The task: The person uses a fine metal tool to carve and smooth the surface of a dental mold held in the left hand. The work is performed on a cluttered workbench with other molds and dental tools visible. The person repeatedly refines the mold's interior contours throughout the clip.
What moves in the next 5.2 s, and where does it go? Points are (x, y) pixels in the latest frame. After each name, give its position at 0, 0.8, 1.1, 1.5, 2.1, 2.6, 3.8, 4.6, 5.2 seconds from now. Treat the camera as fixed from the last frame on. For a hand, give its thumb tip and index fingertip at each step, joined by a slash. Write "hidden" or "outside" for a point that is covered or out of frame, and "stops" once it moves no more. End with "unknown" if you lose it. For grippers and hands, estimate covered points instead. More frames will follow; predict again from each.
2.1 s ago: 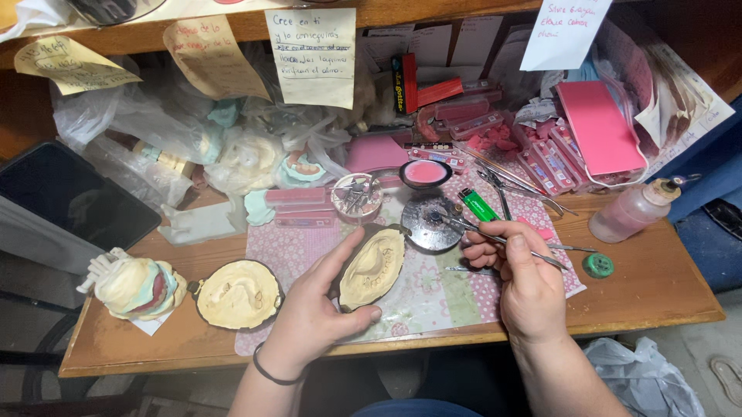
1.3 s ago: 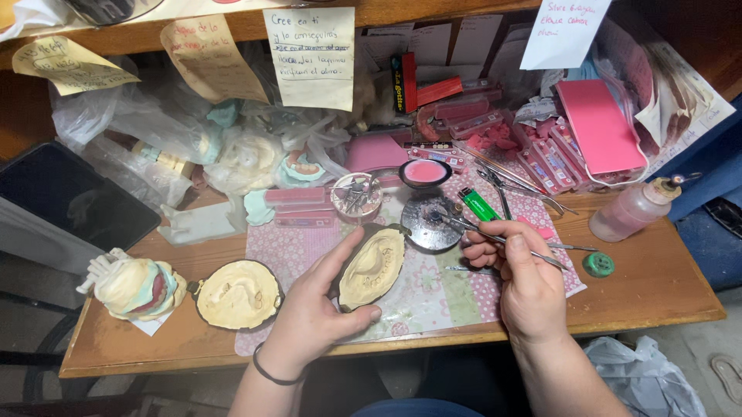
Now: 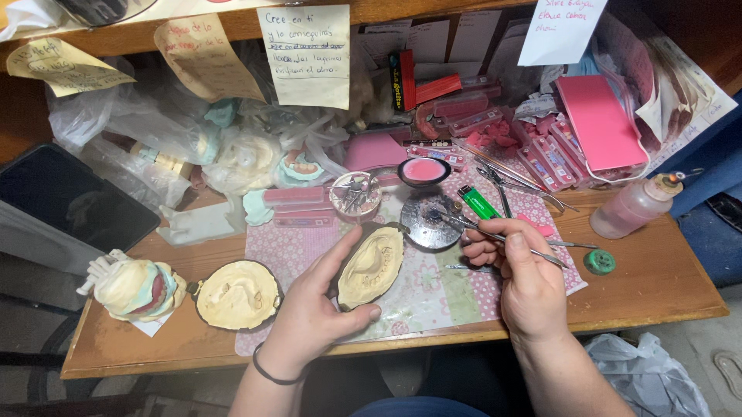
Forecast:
thin metal carving tool: (506, 240) (506, 241) (468, 301) (449, 305) (448, 301) (416, 293) (416, 287) (426, 265) (445, 290)
right hand: (515, 233)/(485, 226) (516, 235)/(487, 227) (477, 299)/(457, 295) (454, 305)/(438, 301) (451, 297)/(435, 299) (400, 289)/(411, 298) (399, 284)/(392, 292) (408, 257)/(422, 293) (439, 286)/(408, 292)

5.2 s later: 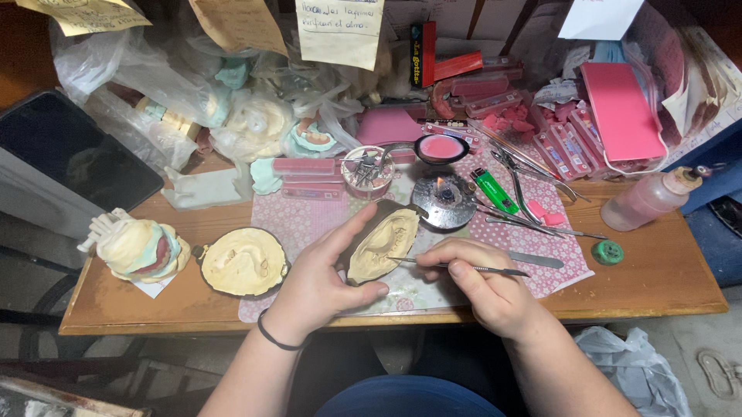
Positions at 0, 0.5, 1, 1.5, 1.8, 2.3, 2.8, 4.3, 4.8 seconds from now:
thin metal carving tool: (459, 266) (473, 268) (517, 219) stops
left hand: (389, 293)/(371, 205) (388, 296)/(372, 207) (375, 285)/(355, 195) (380, 292)/(354, 195) (379, 292)/(365, 202) (378, 291)/(363, 202) (378, 293)/(359, 197) stops
right hand: (454, 261)/(421, 266) (473, 261)/(440, 274) (520, 210)/(493, 202) (526, 210)/(495, 205) stops

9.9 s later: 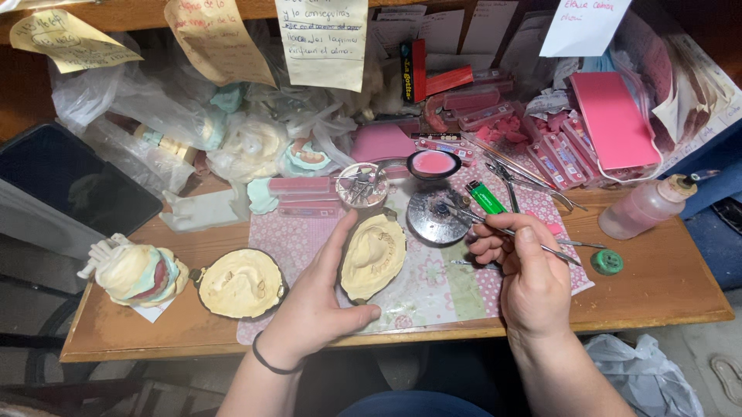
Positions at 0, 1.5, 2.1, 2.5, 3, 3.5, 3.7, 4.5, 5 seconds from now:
thin metal carving tool: (514, 234) (515, 234) (514, 234) (490, 292) (454, 295) (452, 296) (440, 301) (423, 271) (431, 284)
right hand: (524, 227)/(493, 221) (524, 227)/(493, 221) (525, 227)/(494, 220) (491, 288)/(464, 274) (461, 293)/(440, 288) (455, 294)/(436, 293) (434, 298)/(424, 300) (407, 261)/(406, 279) (421, 284)/(401, 283)

